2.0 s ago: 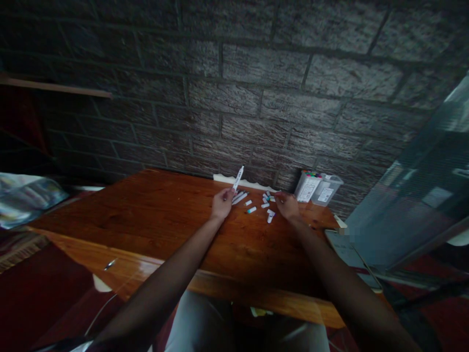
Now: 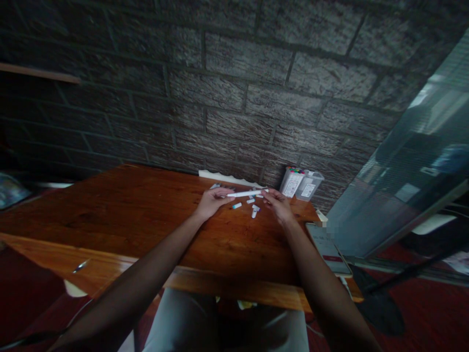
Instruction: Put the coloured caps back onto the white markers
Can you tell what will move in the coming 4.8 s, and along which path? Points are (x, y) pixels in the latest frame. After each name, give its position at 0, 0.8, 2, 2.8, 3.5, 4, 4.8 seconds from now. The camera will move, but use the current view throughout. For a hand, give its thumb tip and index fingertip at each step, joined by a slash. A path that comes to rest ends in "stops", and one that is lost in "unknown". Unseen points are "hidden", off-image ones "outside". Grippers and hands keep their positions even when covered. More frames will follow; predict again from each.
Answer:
white marker: (244, 194) (276, 196) (273, 199) (283, 178) (305, 163) (296, 164) hidden
white marker cap with coloured end: (264, 192) (284, 178) (273, 183) (301, 181) (315, 156) hidden hidden
right hand: (263, 193)/(263, 193) (281, 183)/(276, 184) (273, 187)/(270, 187) (298, 180)/(300, 182) (311, 157)/(314, 154) (298, 162)/(298, 155) (284, 188)/(282, 184)

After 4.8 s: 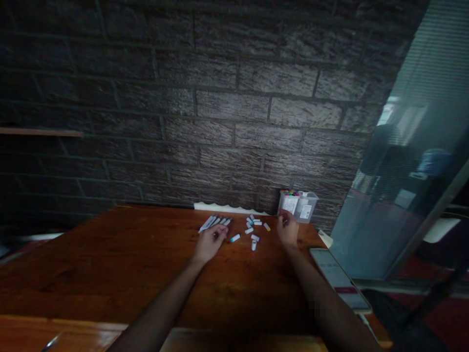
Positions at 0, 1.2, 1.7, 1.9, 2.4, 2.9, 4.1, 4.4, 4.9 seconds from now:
white marker: (226, 224) (226, 224) (229, 219) (237, 225) (245, 218) (252, 215) (223, 226) stops
left hand: (226, 229)/(228, 230) (221, 233)/(221, 233) (218, 218)/(216, 219) (225, 223)/(224, 221) (230, 227)/(230, 217) (224, 224)/(228, 222) stops
right hand: (282, 212)/(279, 209) (272, 224)/(269, 223) (260, 224)/(261, 215) (249, 233)/(248, 219) (254, 228)/(249, 221) (259, 224)/(255, 218) (252, 241)/(251, 238) (256, 233)/(253, 232) (246, 242)/(242, 239)

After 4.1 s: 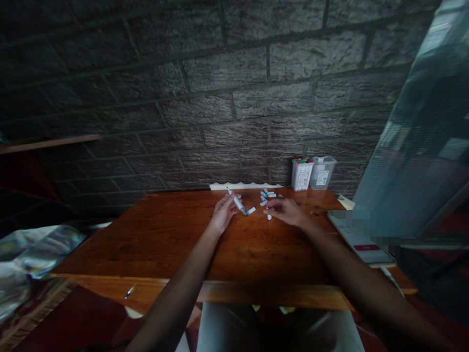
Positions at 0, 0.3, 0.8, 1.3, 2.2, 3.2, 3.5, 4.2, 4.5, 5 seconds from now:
white marker: (237, 201) (236, 201) (236, 203) (241, 210) (246, 220) (225, 206) (224, 209) (232, 207) stops
marker cap with teal end: (251, 210) (251, 210) (251, 210) (254, 214) (260, 194) (215, 197) (214, 200) (229, 191) stops
left hand: (235, 195)/(238, 196) (234, 194)/(238, 195) (235, 196)/(238, 196) (244, 203)/(247, 203) (252, 218)/(251, 215) (208, 190)/(222, 208) (208, 191)/(219, 211) (233, 195)/(235, 194) stops
right hand: (266, 211)/(265, 209) (270, 205)/(266, 204) (261, 213)/(257, 211) (256, 215)/(253, 216) (262, 199)/(263, 190) (266, 199)/(262, 201) (266, 199)/(262, 203) stops

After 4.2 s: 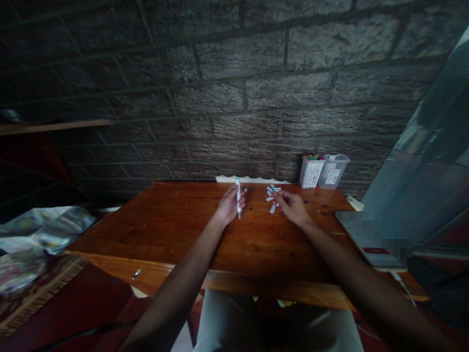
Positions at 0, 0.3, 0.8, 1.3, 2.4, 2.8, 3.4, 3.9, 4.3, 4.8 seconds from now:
white marker: (239, 199) (238, 199) (237, 200) (238, 199) (229, 201) (238, 200) (236, 200) (231, 202) (230, 204) (232, 198)
marker cap with teal end: (237, 183) (238, 182) (237, 183) (237, 182) (220, 191) (238, 183) (235, 184) (224, 190) (221, 190) (227, 183)
left hand: (241, 188)/(242, 187) (240, 187)/(242, 187) (242, 188)/(244, 186) (239, 186)/(241, 188) (213, 183)/(225, 200) (240, 187)/(244, 185) (229, 180)/(244, 188) (220, 182)/(225, 200) (216, 183)/(223, 200) (226, 182)/(234, 184)

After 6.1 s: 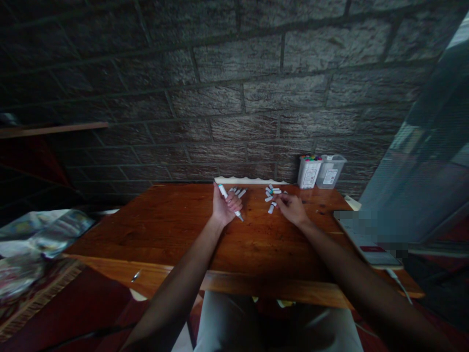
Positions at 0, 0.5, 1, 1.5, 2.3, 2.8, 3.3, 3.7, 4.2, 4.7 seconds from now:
white marker: (232, 202) (230, 203) (228, 204) (242, 201) (255, 211) (258, 207) (259, 202) (255, 195) (240, 191) (255, 201)
marker cap with teal end: (222, 190) (221, 190) (218, 193) (239, 185) (265, 198) (271, 197) (275, 202) (269, 202) (276, 196) (272, 196)
left hand: (216, 183)/(226, 201) (215, 183)/(224, 200) (213, 184)/(220, 202) (237, 187)/(243, 190) (261, 209)/(259, 205) (259, 209)/(261, 200) (259, 205)/(257, 202) (253, 195)/(256, 201) (240, 189)/(240, 190) (258, 205)/(259, 200)
right hand: (275, 196)/(272, 200) (276, 197)/(272, 200) (275, 197)/(272, 201) (274, 195)/(270, 198) (264, 203)/(263, 198) (268, 201)/(268, 195) (268, 203)/(265, 202) (266, 202)/(263, 198) (273, 198)/(272, 193) (276, 196)/(273, 191)

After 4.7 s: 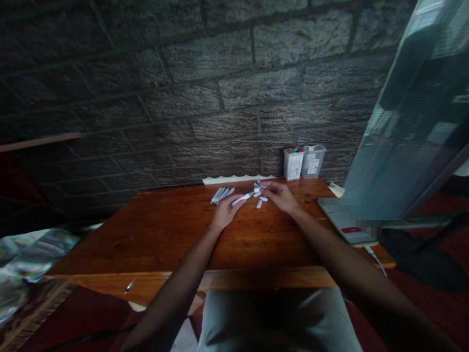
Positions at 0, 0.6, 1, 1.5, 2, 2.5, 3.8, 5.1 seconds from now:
white marker: (242, 198) (241, 199) (243, 200) (248, 202) (247, 203) (269, 178) (265, 185) (263, 185)
marker cap with teal end: (257, 192) (257, 194) (254, 196) (260, 200) (260, 202) (273, 190) hidden hidden
left hand: (244, 202)/(246, 197) (244, 202)/(245, 196) (245, 204)/(246, 198) (247, 206)/(249, 201) (248, 206)/(247, 203) (235, 196)/(234, 197) stops
right hand: (260, 191)/(258, 186) (261, 191)/(260, 187) (257, 198)/(255, 194) (255, 204)/(251, 201) (253, 207)/(249, 203) (270, 182)/(271, 182) (265, 185)/(268, 198) (265, 185)/(263, 192)

